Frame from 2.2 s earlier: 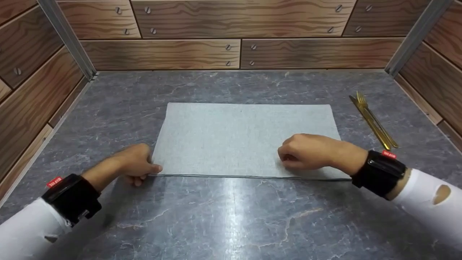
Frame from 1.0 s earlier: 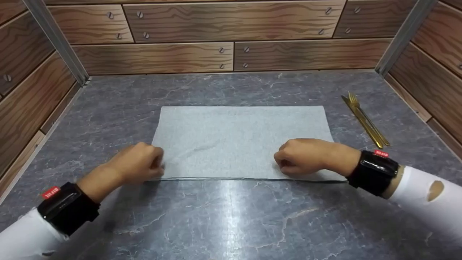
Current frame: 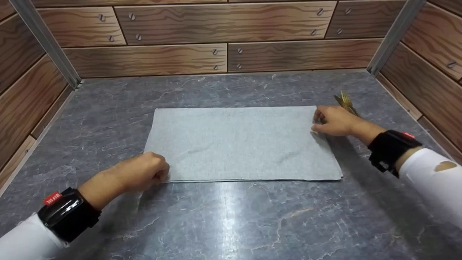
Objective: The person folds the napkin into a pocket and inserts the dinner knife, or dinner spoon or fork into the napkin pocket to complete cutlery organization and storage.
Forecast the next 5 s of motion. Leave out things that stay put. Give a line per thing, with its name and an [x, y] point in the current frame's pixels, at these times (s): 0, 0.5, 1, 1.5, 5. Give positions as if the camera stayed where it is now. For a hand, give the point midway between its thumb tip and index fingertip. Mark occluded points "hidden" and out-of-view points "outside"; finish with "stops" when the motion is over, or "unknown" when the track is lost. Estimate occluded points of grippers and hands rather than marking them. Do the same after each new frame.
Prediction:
left hand: [167, 181] [165, 182] [166, 179] [164, 116] [225, 181]
right hand: [318, 128] [317, 133] [315, 130] [311, 115] unknown

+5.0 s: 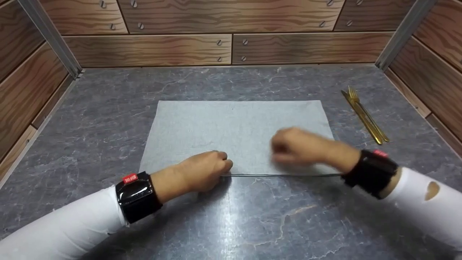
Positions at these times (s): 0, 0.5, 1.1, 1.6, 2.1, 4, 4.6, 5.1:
left hand: [228, 175] [231, 178] [231, 114] [210, 119] [264, 116] [210, 106] unknown

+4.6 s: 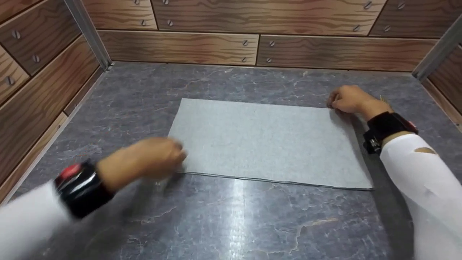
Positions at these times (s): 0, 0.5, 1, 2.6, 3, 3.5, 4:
light gray cloth napkin: [263, 142] [264, 143] [266, 139] [294, 146] [261, 147] [291, 150] [306, 154]
right hand: [336, 109] [342, 115] [344, 105] [295, 99] [236, 104] [272, 117] [270, 120]

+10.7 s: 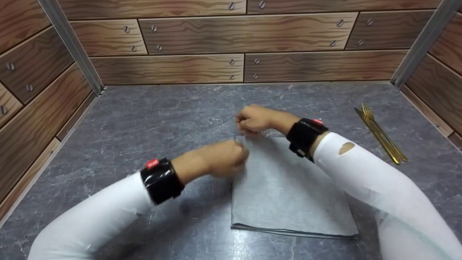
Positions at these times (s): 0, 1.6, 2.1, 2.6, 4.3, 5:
light gray cloth napkin: [287, 185] [288, 185] [289, 184] [289, 184] [270, 176] [269, 175]
left hand: [246, 172] [257, 157] [255, 161] [252, 161] [240, 213] [223, 201]
right hand: [249, 132] [267, 147] [298, 147] [323, 151] [294, 168] [238, 136]

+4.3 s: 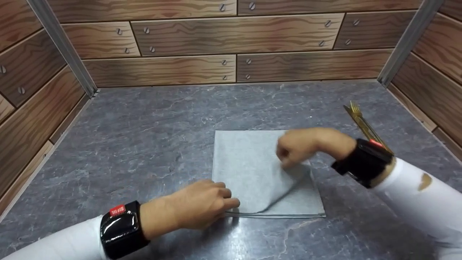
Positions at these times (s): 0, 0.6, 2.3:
left hand: [234, 209] [217, 198] [219, 209]
right hand: [285, 164] [231, 135] [296, 130]

